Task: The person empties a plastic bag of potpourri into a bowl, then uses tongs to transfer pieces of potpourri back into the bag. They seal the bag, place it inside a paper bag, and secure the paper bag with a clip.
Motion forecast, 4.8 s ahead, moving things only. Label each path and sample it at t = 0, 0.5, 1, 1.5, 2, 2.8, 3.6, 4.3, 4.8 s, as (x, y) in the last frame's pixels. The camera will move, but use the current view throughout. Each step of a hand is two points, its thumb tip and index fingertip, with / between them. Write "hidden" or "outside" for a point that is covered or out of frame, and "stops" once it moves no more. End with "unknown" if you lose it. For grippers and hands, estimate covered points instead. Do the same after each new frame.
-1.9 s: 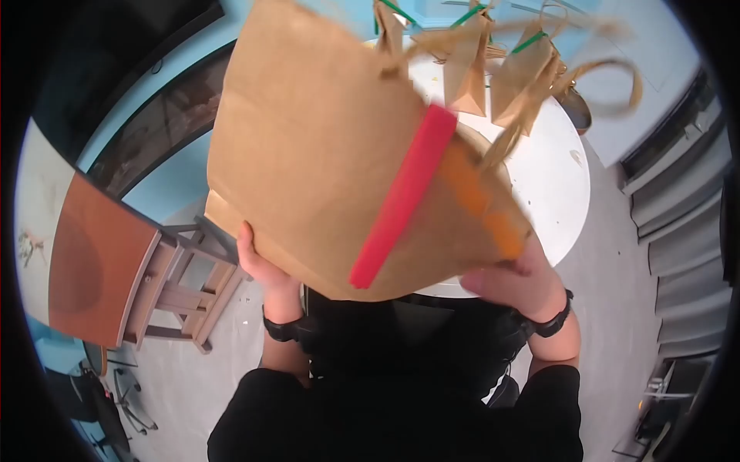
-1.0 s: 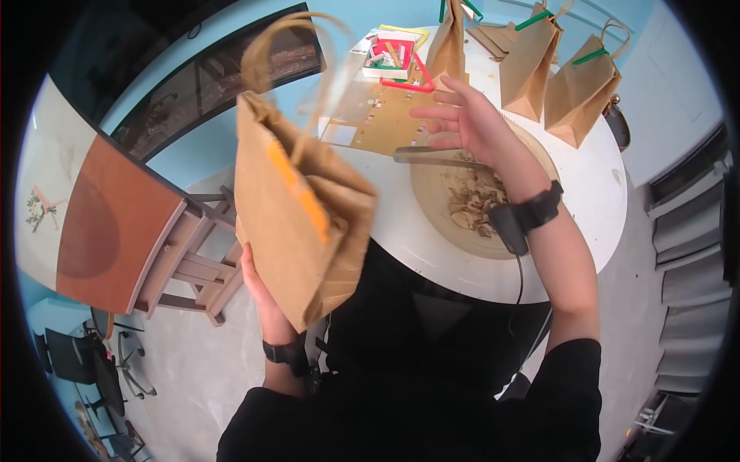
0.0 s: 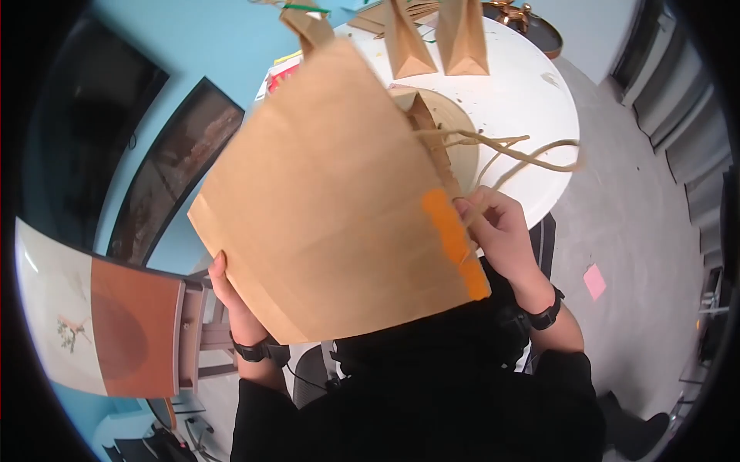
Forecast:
brown paper bag with orange stickers: (335, 202) (407, 183) (400, 214) (310, 139) (293, 163) (473, 100) (529, 38) (528, 58) (528, 58)
zip bag with orange dots: hidden hidden hidden (536, 145) (521, 129) hidden (526, 156) (532, 159) (520, 290)
left hand: (216, 254)/(242, 219) (247, 166)/(263, 105) (300, 217)/(298, 133) (191, 172)/(210, 148) (248, 216)/(251, 192) (267, 185)/(310, 169) (263, 214)/(298, 206) (314, 226)/(337, 231) (421, 303)/(425, 300)
right hand: (459, 210)/(463, 217) (519, 240)/(504, 213) (470, 255)/(460, 227) (619, 188)/(598, 161) (559, 144)/(539, 137) (546, 147)/(534, 163) (548, 40)/(550, 55) (561, 178)/(556, 197) (508, 303)/(521, 297)

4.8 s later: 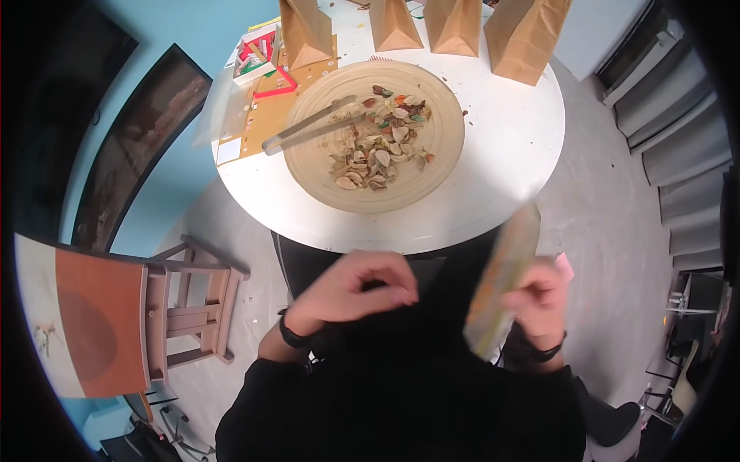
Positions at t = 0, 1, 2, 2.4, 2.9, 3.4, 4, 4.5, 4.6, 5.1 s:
zip bag with orange dots: (504, 281) (392, 295) (337, 144) (334, 108) (327, 78) (320, 83) (288, 54) (278, 83) (280, 92) (331, 121)
left hand: (407, 295)/(410, 292) (346, 292)/(349, 306) (259, 161)/(280, 147) (292, 57)/(304, 76) outside/(324, 16) (347, 24)/(333, 41) (196, 9)/outside (175, 67)/(201, 49) (171, 75)/(204, 57) (198, 99)/(227, 90)
right hand: (499, 298)/(511, 292) (407, 377)/(406, 335) (453, 59)/(419, 62) (452, 83)/(435, 77) (434, 84)/(418, 81) (434, 86)/(419, 84) (424, 81)/(408, 77) (371, 119)/(368, 121) (382, 98)/(375, 99) (416, 79)/(403, 89)

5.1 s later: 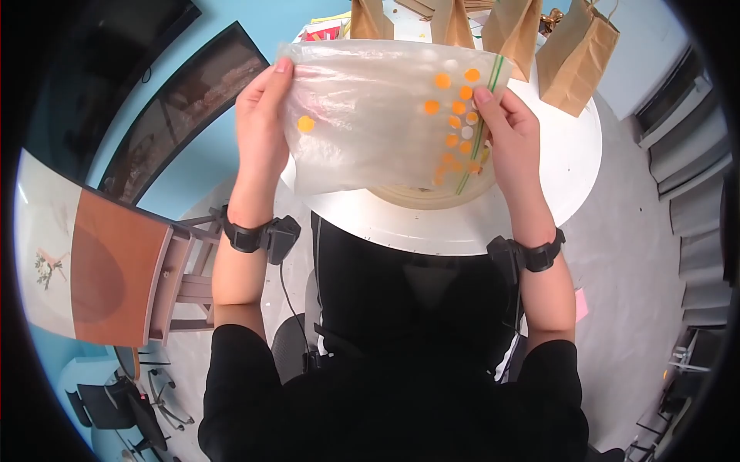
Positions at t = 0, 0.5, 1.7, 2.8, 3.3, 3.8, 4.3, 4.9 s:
zip bag with orange dots: (391, 118) (427, 118) (297, 134) hidden hidden hidden hidden (299, 122)
brown paper bag with torn rim: (512, 35) (512, 35) (512, 35) (292, 97) (279, 160) (292, 157) (284, 153) (236, 168)
green sealing clip: hidden hidden outside hidden (412, 79) (412, 72) (449, 59) (469, 93)
left hand: (281, 65)/(307, 65) (334, 144)/(345, 146) (262, 159)/(265, 150) (196, 212)/(236, 155) (199, 221)/(225, 185) (222, 216)/(249, 187) (215, 226)/(234, 198) (199, 239)/(212, 212)
right hand: (481, 90)/(467, 97) (520, 94)/(505, 97) (534, 45)/(540, 44) (415, 50)/(386, 74) (392, 160)/(390, 163) (436, 57)/(424, 85) (472, 44)/(436, 50) (476, 32)/(462, 60)

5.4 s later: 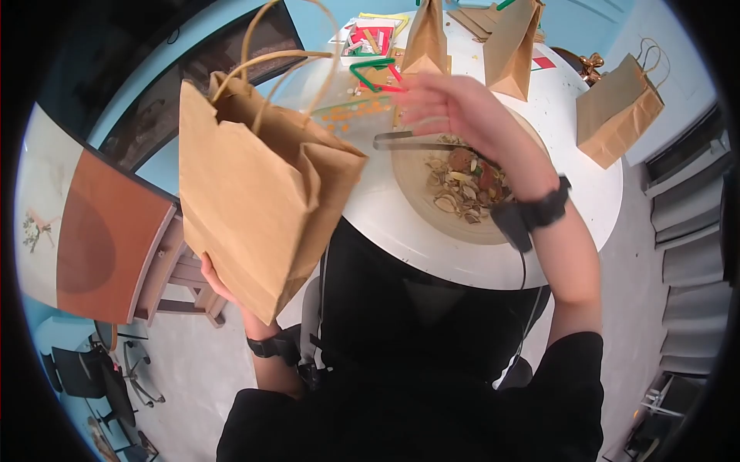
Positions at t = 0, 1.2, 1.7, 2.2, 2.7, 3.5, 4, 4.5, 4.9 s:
brown paper bag with torn rim: (266, 196) (508, 276) (494, 228) (433, 125) (554, 148) (568, 90) (564, 102) stops
printed zip bag with yellow seal: hidden hidden (505, 299) (547, 190) (569, 203) (569, 203) (564, 190) (458, 370) (425, 346)
left hand: (205, 255)/(224, 220) (534, 268)/(473, 182) (515, 41)/(416, 64) (289, 94)/(349, 77) (428, 81)/(472, 80) (344, 289)/(387, 267) (429, 299)/(450, 284) (493, 335)/(490, 339) (466, 323)/(460, 330)
right hand: (425, 71)/(404, 91) (529, 340)/(524, 307) (562, 323)/(557, 302) (602, 245)/(593, 249) (601, 239)/(598, 250) (593, 114)/(595, 124) (591, 240)/(595, 234) (486, 349)/(494, 343) (460, 335)/(463, 338)

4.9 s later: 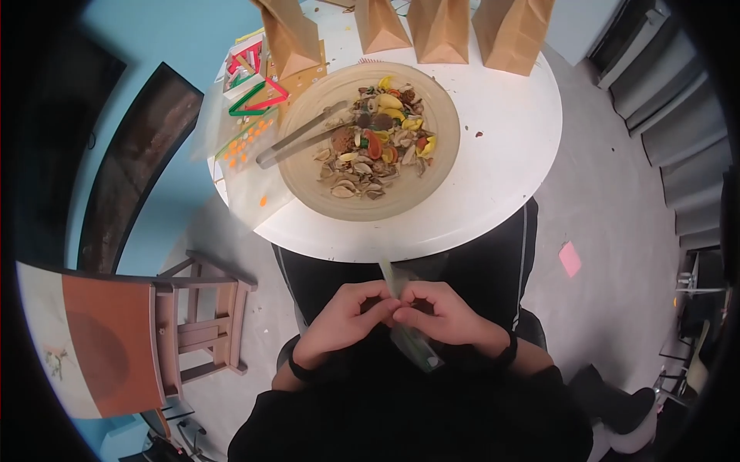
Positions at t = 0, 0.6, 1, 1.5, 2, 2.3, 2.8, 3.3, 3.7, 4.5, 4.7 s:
printed zip bag with yellow seal: (408, 323) (391, 297) (365, 297) (354, 294) (306, 159) (292, 136) (301, 91) (299, 73) (281, 54) (288, 63) (288, 73)
left hand: (397, 301)/(397, 309) (351, 301)/(345, 316) (319, 292)/(317, 305) (256, 259)/(320, 236) (231, 195)/(253, 172) (233, 117)/(251, 111) (299, 18)/(307, 28) outside outside (197, 15)/outside (189, 40)/(211, 19)
right hand: (397, 315)/(404, 316) (447, 279)/(458, 281) (399, 371)/(393, 329) (300, 260)/(319, 269) (390, 53)/(364, 62) (429, 67)/(413, 61) (412, 77)/(406, 74) (411, 80)/(404, 76) (408, 80)/(397, 81) (395, 79)/(388, 87) (392, 83)/(390, 91)

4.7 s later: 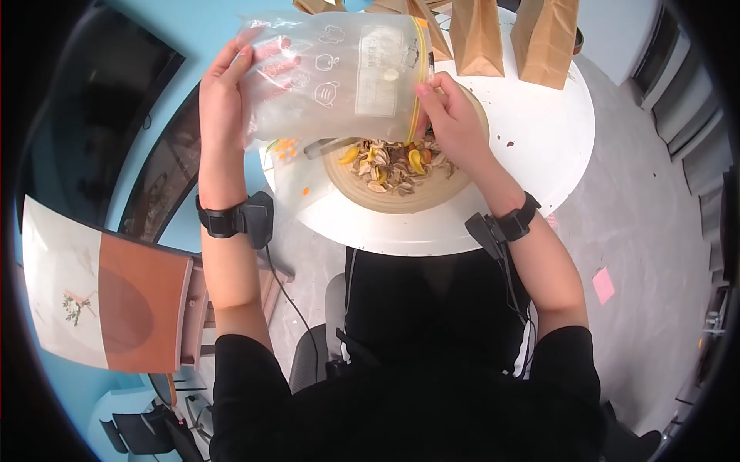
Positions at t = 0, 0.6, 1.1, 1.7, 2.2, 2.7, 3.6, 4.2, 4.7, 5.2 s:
printed zip bag with yellow seal: (335, 79) (302, 107) (294, 126) (308, 153) (383, 127) (377, 258) (297, 162) hidden hidden (295, 170)
brown paper bag with green clip: (432, 28) (432, 28) (432, 28) (432, 28) (432, 28) (432, 28) (432, 28) (432, 28) (413, 9) (259, 10)
left hand: (248, 45)/(266, 29) (231, 64)/(249, 61) (236, 90)/(264, 84) (234, 101)/(251, 102) (320, 192)/(324, 197) (345, 274)/(355, 258) (281, 164)/(286, 165) (401, 20)/(379, 11) outside outside
right hand: (420, 89)/(419, 97) (404, 107)/(409, 112) (404, 69)/(394, 71) (423, 97)/(420, 95) (479, 82)/(477, 78) (380, 209)/(374, 193) (466, 155)/(462, 135) (519, 161)/(513, 149) (521, 159)/(514, 152) (525, 158)/(518, 151)

